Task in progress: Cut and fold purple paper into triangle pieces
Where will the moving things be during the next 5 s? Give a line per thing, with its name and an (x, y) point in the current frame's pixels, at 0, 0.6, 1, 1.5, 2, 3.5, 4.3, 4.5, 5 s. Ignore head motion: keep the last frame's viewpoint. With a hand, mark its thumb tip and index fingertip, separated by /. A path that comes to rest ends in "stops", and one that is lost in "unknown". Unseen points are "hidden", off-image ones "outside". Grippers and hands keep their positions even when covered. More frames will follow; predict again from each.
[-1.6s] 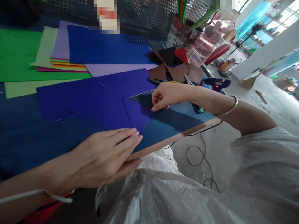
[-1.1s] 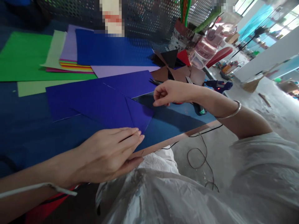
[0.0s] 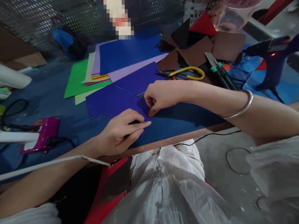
purple paper sheet: (126, 106) (124, 106) (124, 108) (124, 110) (124, 108) (122, 108) (120, 108) (121, 107) (122, 106)
left hand: (140, 129)/(155, 125) (137, 135)/(149, 134) (134, 139)/(147, 140) (133, 144)/(143, 145) (140, 134)/(153, 127) (130, 129)/(137, 132) (135, 129)/(140, 126) (133, 127)/(137, 126) (133, 128)/(136, 127)
right hand: (150, 115)/(150, 109) (150, 116)/(151, 111) (150, 116)/(152, 110) (150, 117)/(153, 110) (150, 116)/(152, 109) (150, 117)/(153, 111) (139, 107)/(144, 101) (140, 106)/(147, 103) (141, 105)/(150, 104)

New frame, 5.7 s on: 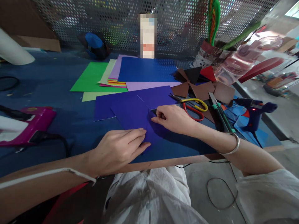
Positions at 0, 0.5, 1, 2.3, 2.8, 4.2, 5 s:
purple paper sheet: (137, 116) (136, 118) (135, 118) (141, 126) (141, 127) (139, 130) (137, 133)
left hand: (143, 143)/(147, 144) (147, 156)/(147, 151) (143, 148)/(152, 147) (150, 147)/(150, 125) (148, 147)/(150, 125) (150, 147)/(150, 126) (144, 156)/(148, 123)
right hand: (154, 118)/(160, 120) (153, 118)/(160, 120) (154, 118)/(160, 119) (152, 141)/(160, 123) (170, 129)/(173, 120) (146, 124)/(145, 123) (146, 137)/(145, 125)

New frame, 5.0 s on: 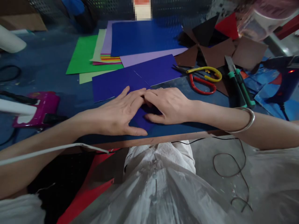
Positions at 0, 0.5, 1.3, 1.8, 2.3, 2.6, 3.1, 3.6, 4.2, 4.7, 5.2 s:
purple paper sheet: (137, 112) (138, 110) (140, 109) (142, 106) (140, 107) (152, 109) (163, 109) (162, 107) stops
green and black utility knife: (238, 82) (238, 82) (238, 82) (239, 84) (240, 83) (241, 103) (217, 130) (207, 139) (207, 145) (204, 149) (203, 153)
left hand: (146, 133)/(148, 101) (147, 134)/(148, 106) (148, 133)/(150, 103) (148, 132)/(151, 103) (151, 127)/(150, 88) (159, 115)/(155, 86) (168, 112)/(161, 103) (163, 113)/(169, 94) (163, 114)/(168, 93) (165, 120)/(180, 117) (166, 120)/(180, 116)
right hand: (146, 115)/(144, 103) (150, 122)/(149, 105) (182, 98)/(177, 95) (239, 87)/(235, 83) (236, 91)/(244, 75) (236, 114)/(235, 99) (222, 144)/(215, 131) (214, 152)/(203, 137) (209, 155)/(197, 137) (206, 158)/(192, 134) (205, 162)/(190, 136)

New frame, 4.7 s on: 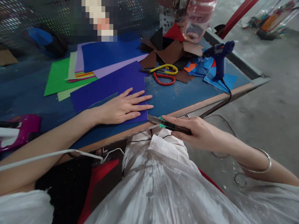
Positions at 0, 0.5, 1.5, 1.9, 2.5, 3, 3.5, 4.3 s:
purple paper sheet: (133, 105) (133, 105) (132, 104) (132, 104) (132, 104) (132, 105) (127, 106) (120, 105)
green and black utility knife: (171, 126) (170, 129) (164, 132) (160, 133) (159, 134) (156, 135) (152, 133) (148, 132)
left hand: (140, 114)/(153, 108) (141, 113)/(154, 108) (141, 113)/(154, 107) (141, 113)/(154, 107) (141, 113)/(154, 107) (141, 113)/(154, 107) (137, 114)/(148, 104) (135, 116)/(147, 105)
right hand: (174, 132)/(161, 117) (174, 135)/(160, 120) (167, 138)/(157, 121) (166, 138)/(155, 121) (165, 139)/(153, 121) (162, 141)/(151, 123) (159, 138)/(147, 122) (158, 137)/(147, 121)

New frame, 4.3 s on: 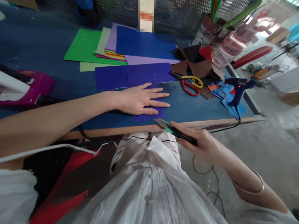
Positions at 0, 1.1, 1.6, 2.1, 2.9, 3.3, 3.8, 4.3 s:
green and black utility knife: (177, 133) (172, 134) (169, 135) (165, 134) (161, 136) (160, 135) (158, 142) (212, 94)
right hand: (179, 140)/(169, 122) (176, 143)/(165, 124) (173, 144)/(162, 125) (171, 144)/(159, 124) (167, 145)/(155, 126) (166, 145)/(153, 125) (165, 153)/(150, 133) (205, 101)/(211, 86)

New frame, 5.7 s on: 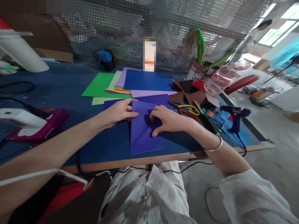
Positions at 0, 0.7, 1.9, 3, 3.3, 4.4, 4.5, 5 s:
purple paper sheet: (145, 127) (146, 120) (142, 104) (137, 115) (139, 117) (142, 106) (143, 105) (144, 104)
purple paper triangle: (152, 123) (178, 87) (176, 94) stops
left hand: (144, 118)/(141, 104) (142, 114)/(139, 100) (128, 94)/(112, 77) (145, 125)/(141, 130) (144, 119)/(136, 129) (143, 115)/(144, 116) (144, 118)/(147, 110) (145, 119)/(148, 114)
right hand: (152, 135)/(152, 123) (187, 88)/(186, 85) (155, 110)/(145, 108) (151, 126)/(160, 131) (152, 120)/(161, 124) (153, 122)/(155, 111) (152, 122)/(154, 107) (151, 117)/(153, 119)

